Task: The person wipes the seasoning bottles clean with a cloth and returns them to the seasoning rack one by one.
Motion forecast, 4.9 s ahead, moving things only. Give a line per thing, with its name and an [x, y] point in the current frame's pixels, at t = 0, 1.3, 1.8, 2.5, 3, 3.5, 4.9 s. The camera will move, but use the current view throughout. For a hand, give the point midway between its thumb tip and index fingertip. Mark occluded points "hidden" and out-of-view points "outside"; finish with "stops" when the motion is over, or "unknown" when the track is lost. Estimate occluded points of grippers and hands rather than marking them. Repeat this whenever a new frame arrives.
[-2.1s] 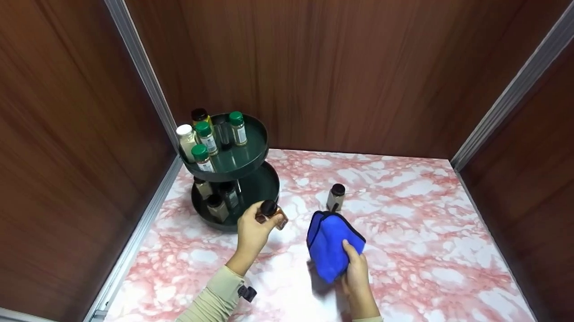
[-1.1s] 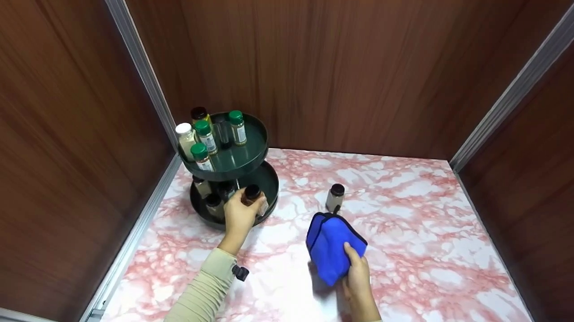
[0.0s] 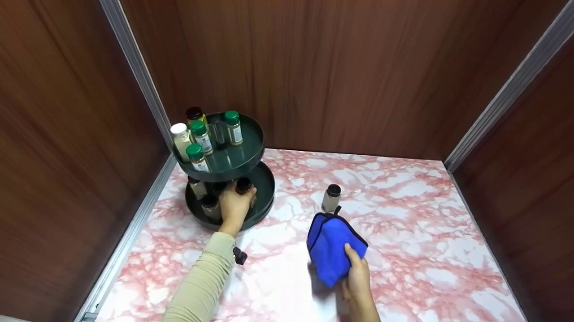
blue cloth with black trim: [335, 247] [337, 247] [339, 247] [346, 247] [350, 248] [355, 249] [358, 248]
left hand: [254, 184] [253, 182] [252, 183] [286, 184] [312, 189] [329, 191] [329, 197]
right hand: [348, 239] [351, 239] [352, 240] [360, 242] [365, 243] [370, 245] [374, 243]

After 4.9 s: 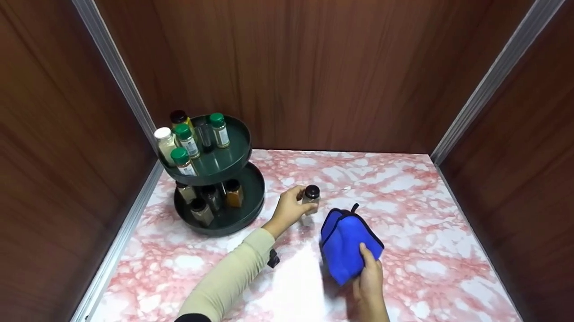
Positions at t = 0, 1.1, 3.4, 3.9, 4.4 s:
black-capped bottle of gray seasoning: [310, 199] [303, 236] hidden hidden hidden
blue cloth with black trim: [348, 244] [348, 242] [306, 223] [303, 226] [309, 235]
left hand: [319, 195] [312, 233] unknown
right hand: [364, 239] [362, 236] [302, 226] [311, 225] [313, 246]

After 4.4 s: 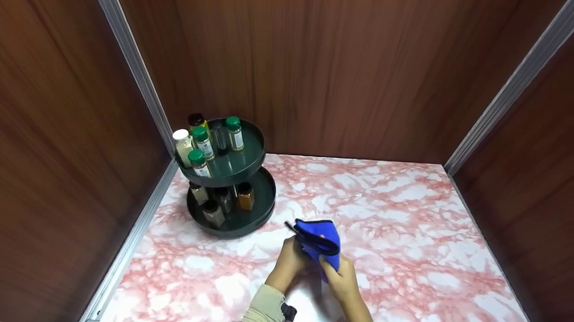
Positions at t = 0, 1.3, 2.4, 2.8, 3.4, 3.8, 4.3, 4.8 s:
blue cloth with black trim: [320, 241] [330, 242] [328, 227] [337, 242] [331, 242] [339, 244] [344, 238] [335, 231]
right hand: [324, 252] [338, 234] [340, 223] [345, 231] [337, 236] [348, 238] [357, 234] [347, 226]

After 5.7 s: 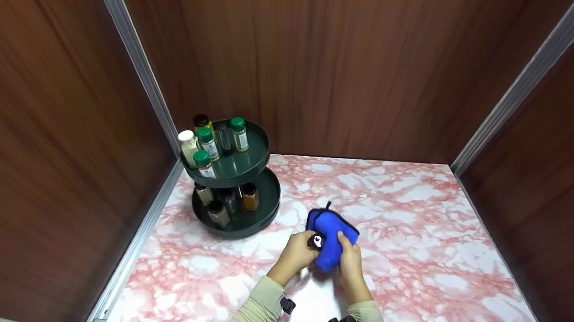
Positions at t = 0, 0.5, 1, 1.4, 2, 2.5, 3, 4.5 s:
blue cloth with black trim: [331, 236] [335, 231] [340, 239] [333, 243] [333, 241] [342, 241] [348, 241] [331, 237]
right hand: [341, 231] [345, 224] [350, 231] [341, 235] [342, 233] [353, 235] [361, 236] [340, 232]

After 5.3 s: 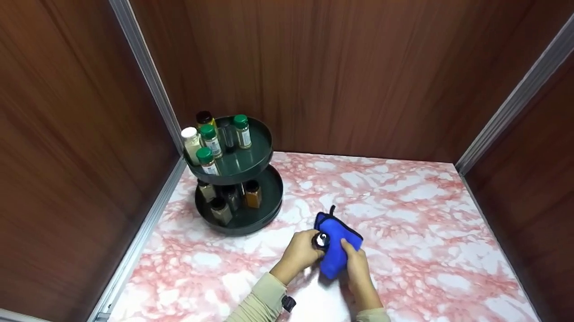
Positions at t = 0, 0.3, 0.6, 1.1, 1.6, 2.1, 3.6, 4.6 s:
blue cloth with black trim: [337, 241] [339, 231] [335, 241] [334, 235] [343, 245] [349, 244] [332, 232] [337, 242]
right hand: [345, 237] [349, 226] [343, 235] [344, 229] [351, 240] [361, 238] [342, 229] [344, 233]

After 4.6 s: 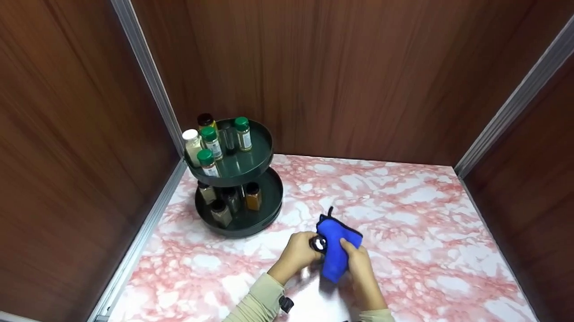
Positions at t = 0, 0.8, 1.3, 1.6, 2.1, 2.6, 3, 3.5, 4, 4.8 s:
black-capped bottle of gray seasoning: [318, 245] [317, 244] [317, 246] [316, 245] [311, 242] [316, 237] [312, 234] [309, 233] [315, 235] [310, 228]
blue cloth with black trim: [337, 244] [338, 235] [333, 244] [336, 242] [338, 233] [335, 241] [342, 241] [333, 248] [335, 242] [334, 241]
left hand: [325, 247] [325, 246] [326, 246] [326, 245] [319, 235] [322, 230] [317, 227] [314, 226] [320, 228] [314, 222]
right hand: [344, 235] [347, 229] [340, 239] [344, 238] [342, 239] [344, 232] [356, 234] [347, 237] [347, 233] [347, 230]

